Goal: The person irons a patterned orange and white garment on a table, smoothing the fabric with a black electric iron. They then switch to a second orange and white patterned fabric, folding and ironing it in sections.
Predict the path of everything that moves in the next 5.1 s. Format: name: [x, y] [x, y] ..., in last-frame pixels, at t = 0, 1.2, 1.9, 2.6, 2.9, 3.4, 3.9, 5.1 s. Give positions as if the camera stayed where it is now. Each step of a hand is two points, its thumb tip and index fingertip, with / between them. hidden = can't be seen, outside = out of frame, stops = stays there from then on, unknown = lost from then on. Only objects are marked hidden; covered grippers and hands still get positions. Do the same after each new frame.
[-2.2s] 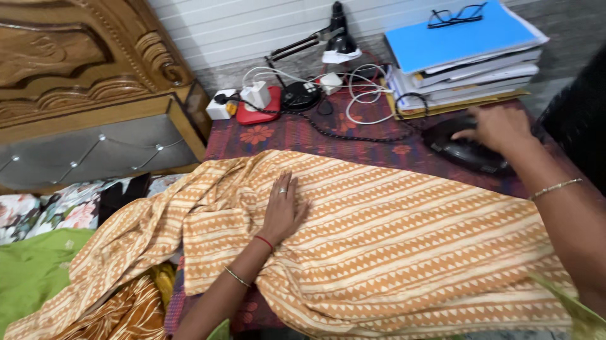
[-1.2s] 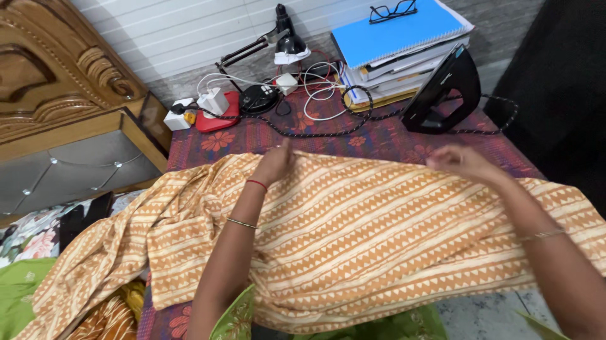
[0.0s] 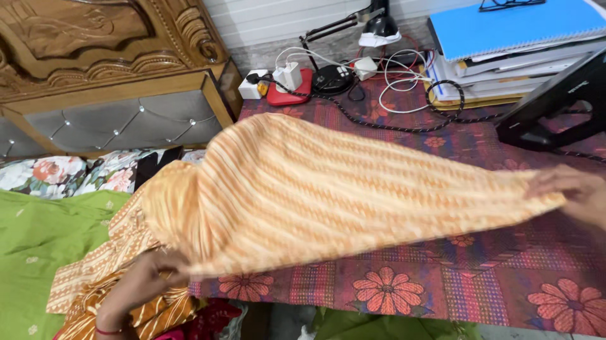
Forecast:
black electric iron: [559, 106] [559, 106] [559, 106] [559, 106] [559, 106] [559, 106] [520, 102] [450, 198]
orange and white patterned trousers: [279, 194] [313, 202] [317, 207] [295, 198] [299, 198] [294, 205] [307, 197] [308, 199]
left hand: [193, 279]/[193, 273] [269, 102]/[259, 105] [342, 173]/[342, 149] [254, 266]/[243, 230] [264, 253]/[264, 233] [288, 277]/[301, 255] [311, 167]/[293, 165] [362, 132]/[362, 118]
right hand: [535, 199]/[525, 189] [560, 188]/[556, 189] [554, 186]/[599, 178] [329, 320]/[323, 296] [307, 322]/[293, 305] [476, 218]/[468, 215] [530, 114]/[541, 111] [445, 208]/[455, 188]

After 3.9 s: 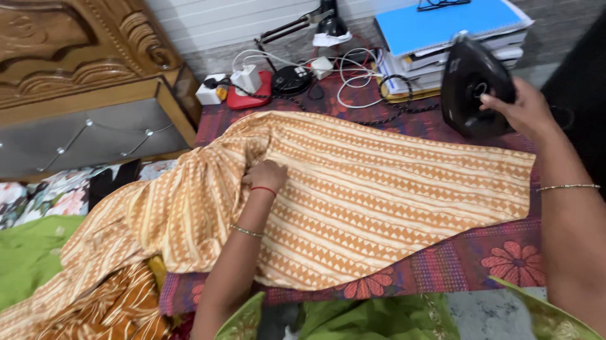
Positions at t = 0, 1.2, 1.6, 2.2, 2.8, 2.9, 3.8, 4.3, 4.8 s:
black electric iron: [473, 90] [422, 184] [443, 156] [322, 142] [334, 136] [373, 144] [378, 149] [429, 192] [399, 222]
orange and white patterned trousers: [284, 198] [286, 200] [284, 201] [274, 205] [277, 204] [281, 206] [264, 193] [266, 198] [260, 200]
left hand: [286, 167]/[267, 167] [333, 129]/[331, 114] [320, 148]/[303, 126] [266, 114]/[272, 110] [292, 136]/[286, 122] [301, 143]/[290, 127] [347, 133]/[332, 121] [347, 137]/[341, 128] [243, 186]/[243, 180]
right hand: [483, 100]/[493, 97] [419, 194]/[425, 175] [417, 137]/[442, 134] [296, 129]/[323, 122] [310, 118]/[334, 112] [349, 124]/[375, 123] [358, 121]/[385, 119] [404, 189]/[416, 177] [374, 224]/[390, 205]

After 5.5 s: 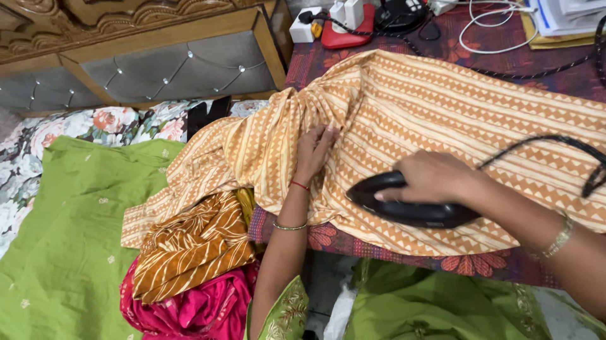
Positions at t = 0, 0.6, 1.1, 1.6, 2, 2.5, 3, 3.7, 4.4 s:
black electric iron: [415, 200] [451, 240] [385, 246] [560, 222] [450, 173] outside outside outside outside
orange and white patterned trousers: [355, 146] [346, 156] [349, 151] [361, 161] [357, 154] [356, 153] [366, 144] [361, 151] [355, 158]
left hand: [328, 128]/[335, 133] [307, 240]/[312, 232] [306, 182]/[308, 176] [405, 197]/[390, 168] [416, 121]/[407, 102] [454, 154]/[422, 124] [460, 158]/[424, 124] [464, 162]/[429, 127] [433, 231]/[431, 207]
right hand: [382, 200]/[406, 185] [411, 225]/[421, 202] [350, 231]/[367, 211] [514, 189]/[541, 186] [419, 132]/[436, 124] [582, 118]/outside outside outside [557, 128]/[582, 104]

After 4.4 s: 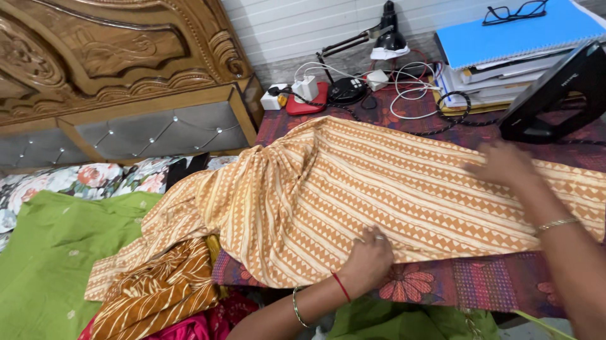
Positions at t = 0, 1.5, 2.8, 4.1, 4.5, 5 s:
black electric iron: [557, 96] [557, 96] [557, 96] [323, 179] [316, 202] [348, 250]
orange and white patterned trousers: [312, 198] [348, 196] [346, 194] [317, 169] [317, 173] [328, 180]
left hand: [380, 259]/[376, 237] [331, 118]/[329, 114] [306, 224]/[304, 217] [282, 205]/[275, 196] [251, 164]/[256, 166] [256, 164]/[275, 158]
right hand: [467, 169]/[482, 151] [410, 127]/[414, 126] [548, 185]/[564, 184] [305, 171]/[325, 163] [301, 198]/[327, 189] [341, 260]/[354, 244]

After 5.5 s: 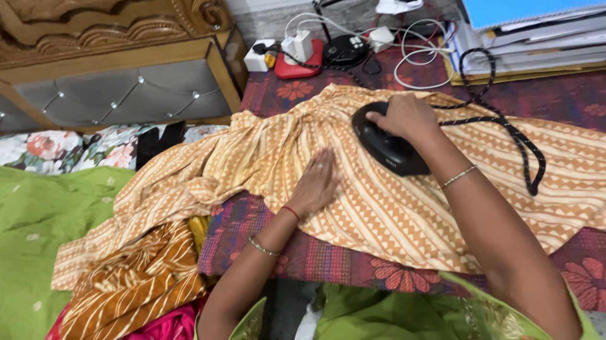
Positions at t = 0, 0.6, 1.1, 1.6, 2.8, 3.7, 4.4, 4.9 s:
black electric iron: [390, 140] [444, 140] [444, 125] [502, 183] [596, 51] [575, 90] stops
orange and white patterned trousers: [336, 170] [341, 171] [346, 173] [352, 169] [364, 173] [366, 181] [352, 176] [268, 147]
left hand: [341, 178]/[329, 150] [342, 180]/[325, 148] [335, 176]/[313, 149] [332, 174]/[315, 148] [337, 192]/[324, 153] [311, 192]/[306, 172] [231, 149]/[218, 145] outside/[29, 47]
right hand: [364, 120]/[394, 116] [419, 113]/[446, 114] [424, 97]/[451, 96] [463, 164]/[492, 161] [590, 65]/outside [385, 184]/[373, 134] [386, 130]/[387, 121] outside/[92, 34]

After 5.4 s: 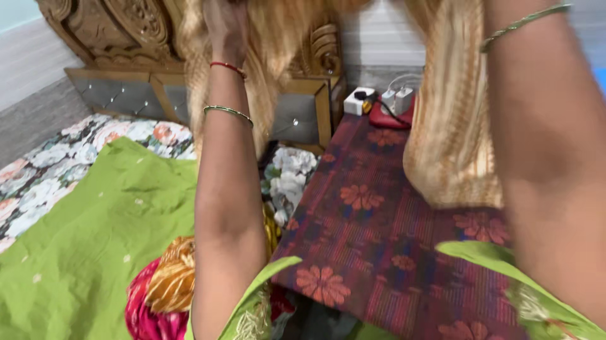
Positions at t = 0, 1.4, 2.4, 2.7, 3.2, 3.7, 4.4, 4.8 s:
orange and white patterned trousers: [426, 61] [434, 223] [453, 206] [445, 193] [432, 191] [434, 76] [425, 80] [446, 93]
left hand: outside outside/[448, 311] [407, 216]/[389, 197] [351, 195]/[350, 189] [345, 200]/[344, 198] [299, 41]/[307, 19] [275, 13]/[288, 4] [291, 99]/[310, 92]
right hand: outside [596, 307]/[595, 263] outside outside outside outside outside/[597, 57] outside

